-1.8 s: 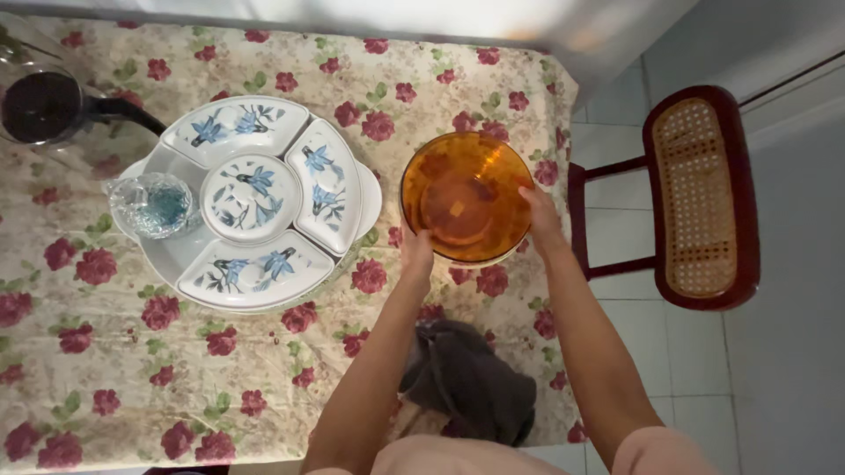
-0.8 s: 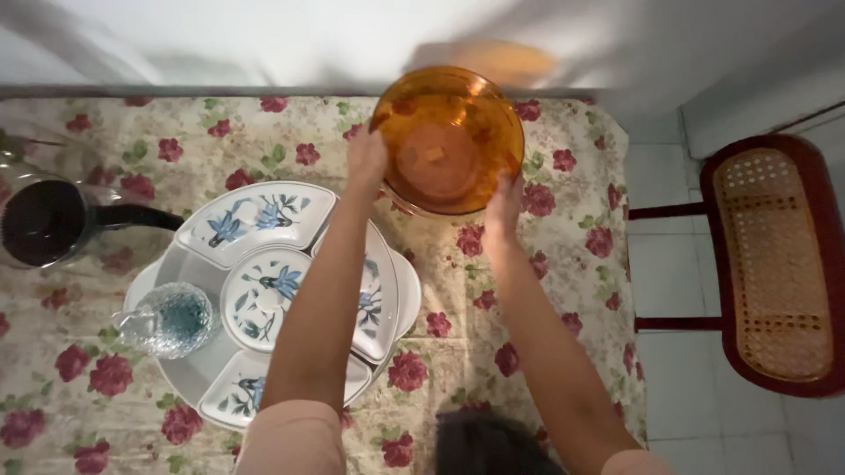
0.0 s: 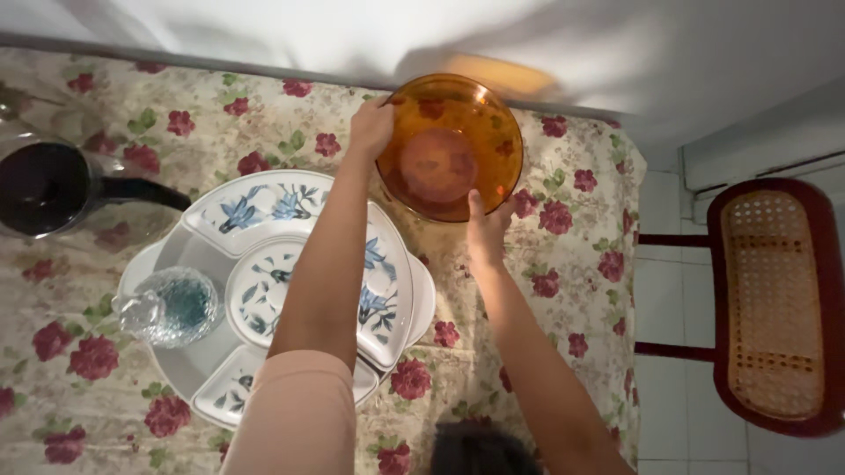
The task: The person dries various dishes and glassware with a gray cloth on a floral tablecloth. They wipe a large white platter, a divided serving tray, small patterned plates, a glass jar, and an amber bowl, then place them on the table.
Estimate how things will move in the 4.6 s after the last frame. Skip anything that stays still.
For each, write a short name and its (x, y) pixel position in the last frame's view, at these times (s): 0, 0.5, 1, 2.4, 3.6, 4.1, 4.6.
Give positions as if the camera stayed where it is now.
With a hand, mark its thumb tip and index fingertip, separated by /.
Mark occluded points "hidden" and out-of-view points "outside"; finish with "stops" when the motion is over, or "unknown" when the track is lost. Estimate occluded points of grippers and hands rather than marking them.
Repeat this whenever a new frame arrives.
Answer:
amber glass bowl: (448, 148) (471, 153) stops
glass coffee pot with black lid: (48, 191) (48, 191) (88, 182) (345, 96) (362, 95) stops
glass vase with yellow flowers: (8, 106) (8, 106) (8, 106) (130, 82) hidden hidden hidden
left hand: (388, 109)/(396, 100) (133, 155)/(121, 127) (23, 197)/(42, 193) (194, 125)/(137, 81) outside outside outside
right hand: (472, 192)/(505, 188) (414, 193)/(427, 172) (157, 207)/(154, 170) (349, 130)/(353, 107) outside outside outside

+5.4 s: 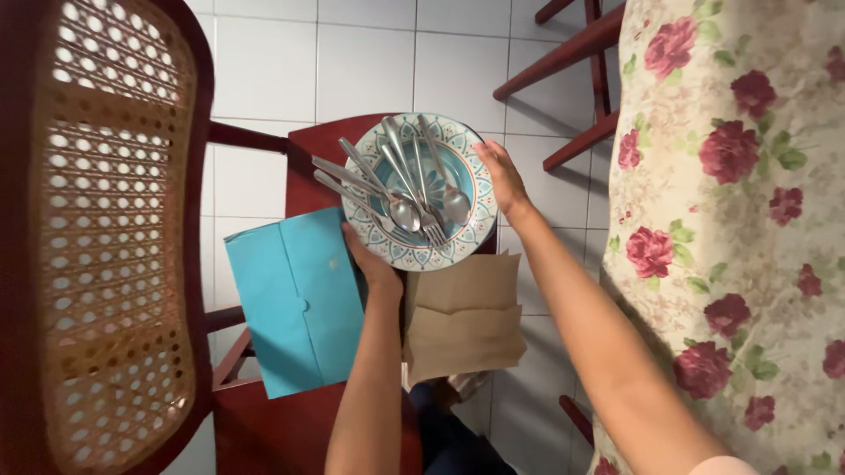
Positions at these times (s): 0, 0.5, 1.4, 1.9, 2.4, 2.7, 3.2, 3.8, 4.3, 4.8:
stack of patterned plates with cutlery: (419, 191) (396, 154) (347, 173) hidden hidden hidden hidden hidden hidden hidden
brown paper bag: (463, 317) (463, 317) (463, 317) (463, 317) (463, 317) (463, 317) (463, 317) (463, 317) (463, 317) (562, 346)
left hand: (347, 228)/(362, 210) (356, 200)/(362, 185) (343, 192)/(349, 169) (353, 418)/(338, 330) (653, 403)/(694, 299) outside outside outside (511, 331)/(456, 309) (531, 359)/(469, 338)
right hand: (481, 145)/(484, 138) (462, 135)/(451, 116) (484, 140)/(468, 117) (594, 300)/(560, 248) outside unknown

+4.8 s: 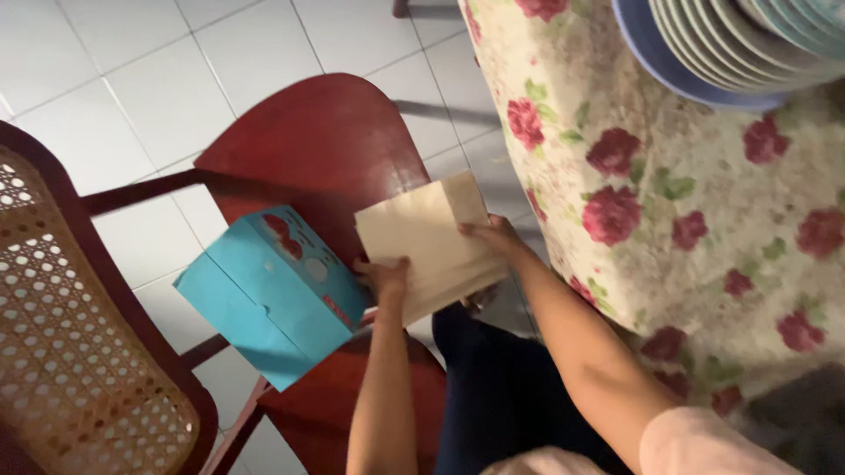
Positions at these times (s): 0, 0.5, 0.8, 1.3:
brown paper bag: (428, 247) (401, 209) (575, 138) outside
left hand: (406, 260)/(357, 259) (352, 210)/(343, 196) (445, 206)/(450, 84) outside
right hand: (459, 229)/(468, 220) (459, 219)/(458, 201) (656, 178)/(677, 124) outside

